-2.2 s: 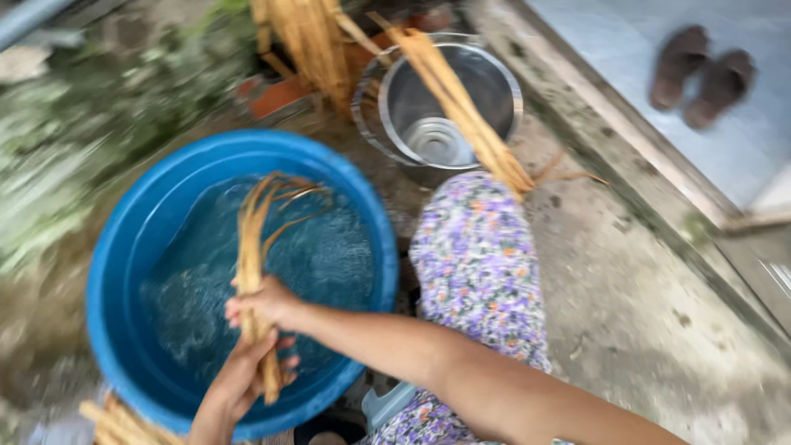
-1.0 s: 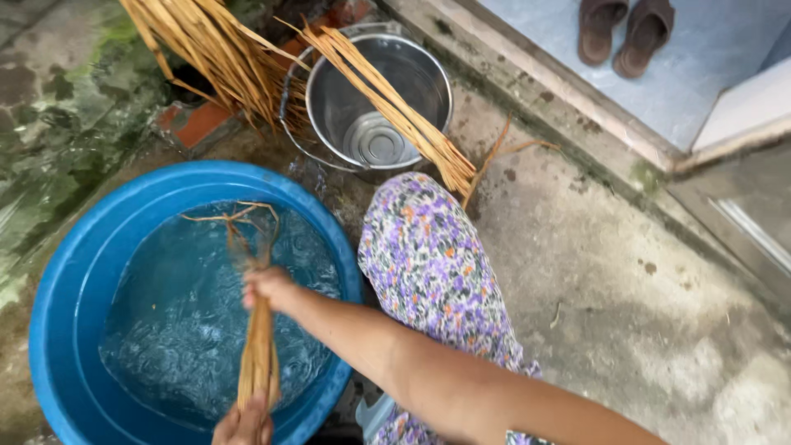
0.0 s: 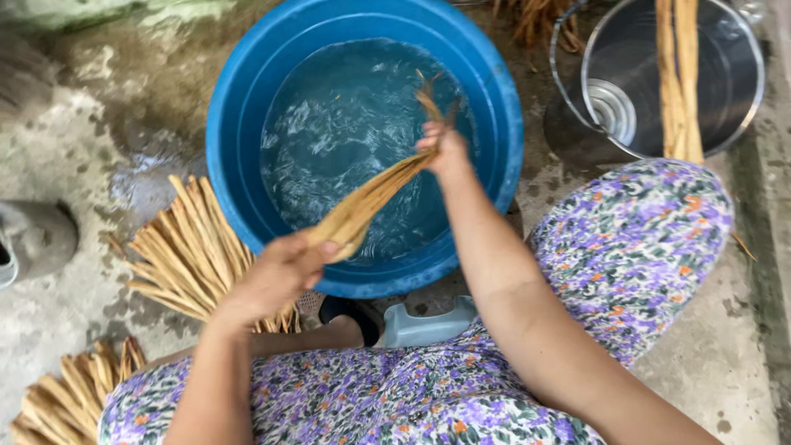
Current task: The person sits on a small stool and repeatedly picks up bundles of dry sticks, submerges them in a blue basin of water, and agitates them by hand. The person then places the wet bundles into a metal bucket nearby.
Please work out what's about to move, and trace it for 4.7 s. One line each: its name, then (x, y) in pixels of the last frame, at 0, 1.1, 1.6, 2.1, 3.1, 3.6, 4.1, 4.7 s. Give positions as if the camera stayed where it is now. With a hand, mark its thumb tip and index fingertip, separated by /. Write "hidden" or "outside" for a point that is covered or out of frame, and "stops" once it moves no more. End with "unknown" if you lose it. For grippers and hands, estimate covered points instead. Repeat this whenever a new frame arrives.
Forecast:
bunch of dried tan stalks: (386, 185) (330, 128) (353, 103) (359, 128) (356, 113) (451, 141) (350, 117) (346, 133)
left hand: (330, 249)/(340, 249) (325, 194)/(333, 197) (363, 196)/(350, 191) (392, 223)/(383, 222) (367, 171)/(372, 179) (435, 187)/(434, 207) (393, 187)/(388, 193) (352, 211)/(359, 223)
right hand: (435, 107)/(431, 109) (361, 123)/(339, 145) (361, 176)/(372, 155) (377, 194)/(380, 190) (374, 110)/(366, 124) (447, 85)/(443, 96) (342, 144)/(341, 149) (337, 147)/(319, 163)

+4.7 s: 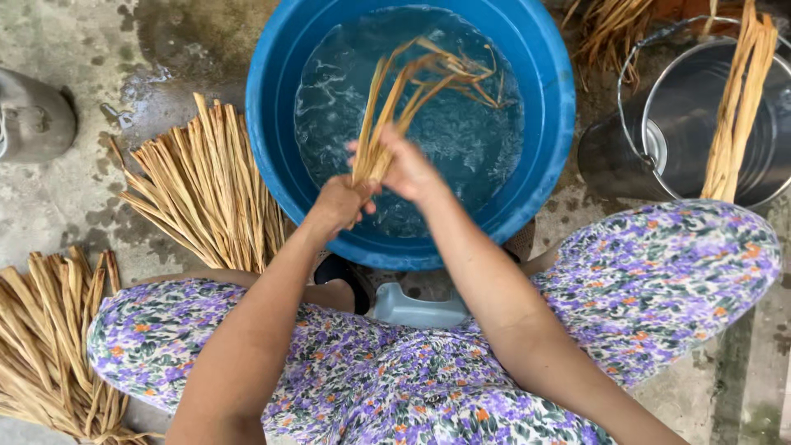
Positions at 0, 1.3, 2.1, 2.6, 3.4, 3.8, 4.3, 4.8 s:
bunch of dried tan stalks: (393, 101) (380, 108) (453, 177) (383, 134) (424, 114) (423, 101) (445, 103) (383, 133)
left hand: (376, 182)/(378, 196) (377, 171)/(374, 177) (421, 238)/(408, 258) (401, 220)/(390, 236) (394, 209)/(377, 204) (403, 201)/(400, 204) (416, 186)/(410, 186) (400, 144)/(399, 149)
right hand: (385, 111)/(358, 124) (368, 135)/(356, 142) (457, 114)/(448, 124) (359, 158)/(358, 159) (393, 177)/(394, 165) (385, 162)/(378, 169) (436, 158)/(433, 166) (402, 217)/(411, 220)

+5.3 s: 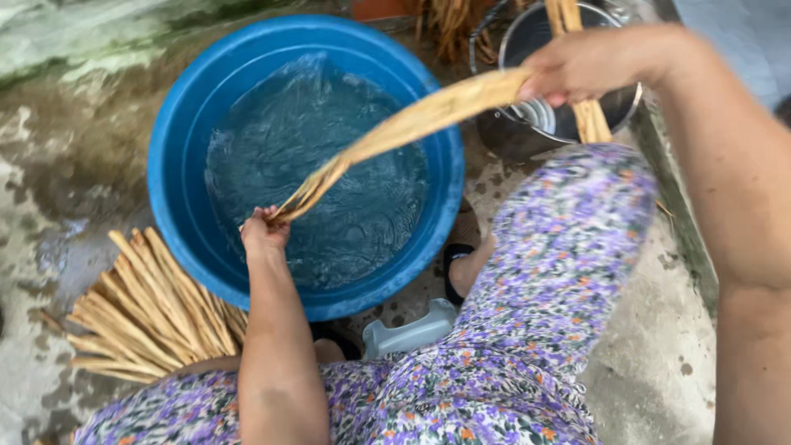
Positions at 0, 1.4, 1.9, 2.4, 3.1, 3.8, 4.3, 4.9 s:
bunch of dried tan stalks: (395, 130) (557, 61) (569, 67) stops
bunch of dried tan stalks: hidden hidden hidden hidden hidden hidden (133, 356) (94, 378)
right hand: (531, 94)/(541, 105) (547, 81)/(557, 65) (332, 85)/(328, 62) (353, 121)/(347, 99) (391, 104)/(379, 84) (450, 87)/(441, 67) (456, 102)/(451, 77) (442, 95)/(431, 75)

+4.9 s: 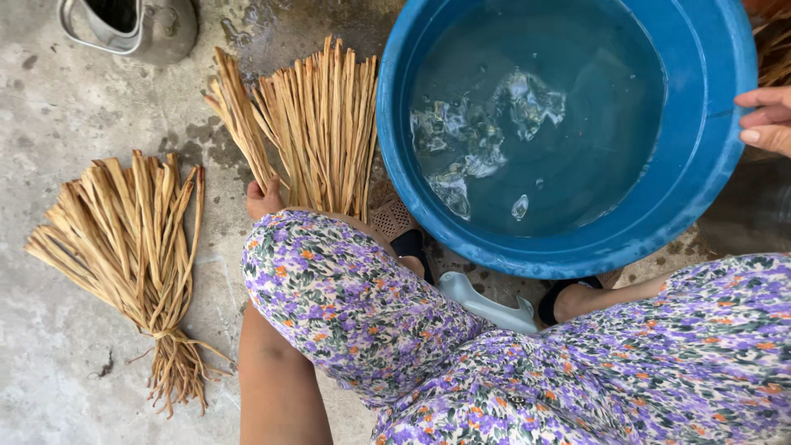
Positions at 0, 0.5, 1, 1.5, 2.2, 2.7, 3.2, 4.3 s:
bunch of dried tan stalks: (251, 146) (221, 104) (437, 66) (553, 85) (534, 91) (527, 96) (567, 101) (529, 176)
left hand: (276, 167)/(274, 167) (242, 87)/(230, 81) (492, 96)/(501, 75) (519, 73)/(537, 37) (452, 144)/(456, 135) (452, 155)/(458, 144) (508, 167)/(482, 160) (461, 204)/(458, 205)
right hand: (736, 130)/(740, 101) (729, 111)/(726, 80) (612, 155)/(650, 38) (527, 142)/(558, 108) (563, 140)/(577, 150) (528, 160)/(541, 150) (502, 138)/(496, 148) (641, 134)/(599, 134)

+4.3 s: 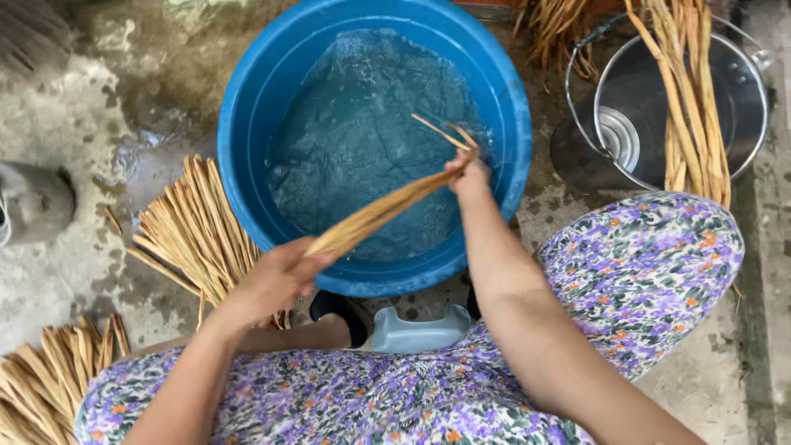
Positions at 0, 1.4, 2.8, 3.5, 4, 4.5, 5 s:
bunch of dried tan stalks: (395, 204) (395, 197) (353, 135) (354, 147) (353, 156) (344, 126) (369, 139)
left hand: (327, 259)/(332, 259) (350, 247)/(350, 249) (368, 204)/(365, 196) (369, 198)/(375, 206) (380, 231)/(380, 230) (368, 216)/(369, 217) (403, 228)/(401, 247)
right hand: (477, 128)/(452, 140) (407, 139)/(406, 139) (364, 210)/(365, 201) (360, 221)/(367, 228) (375, 225)/(381, 224) (414, 163)/(425, 162) (382, 153)/(377, 167)

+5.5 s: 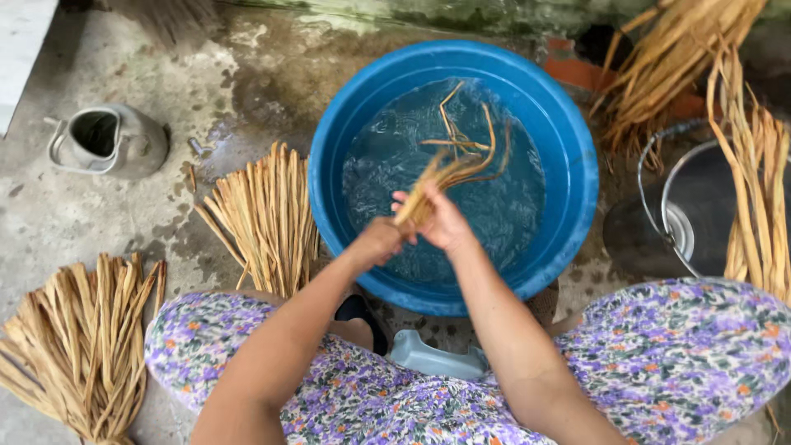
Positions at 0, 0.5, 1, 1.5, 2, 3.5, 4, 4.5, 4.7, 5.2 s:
bunch of dried tan stalks: (445, 177) (464, 203) (441, 181) (444, 154) (492, 213) (481, 221) (475, 223) (412, 167) (430, 177) (444, 180)
left hand: (412, 225)/(412, 240) (410, 236)/(410, 242) (458, 262)/(453, 261) (431, 205)/(427, 219) (456, 270)/(452, 263) (426, 273)/(421, 283) (440, 300)/(429, 312) (391, 225)/(377, 223) (412, 250)/(402, 242) (452, 284)/(452, 273)
right hand: (440, 171)/(419, 181) (538, 193)/(515, 200) (434, 187)/(420, 192) (457, 164)/(414, 176) (520, 178)/(489, 185) (513, 179)/(492, 182) (468, 193)/(470, 198) (459, 213)/(482, 216) (425, 224)/(438, 216) (421, 231)/(419, 236)

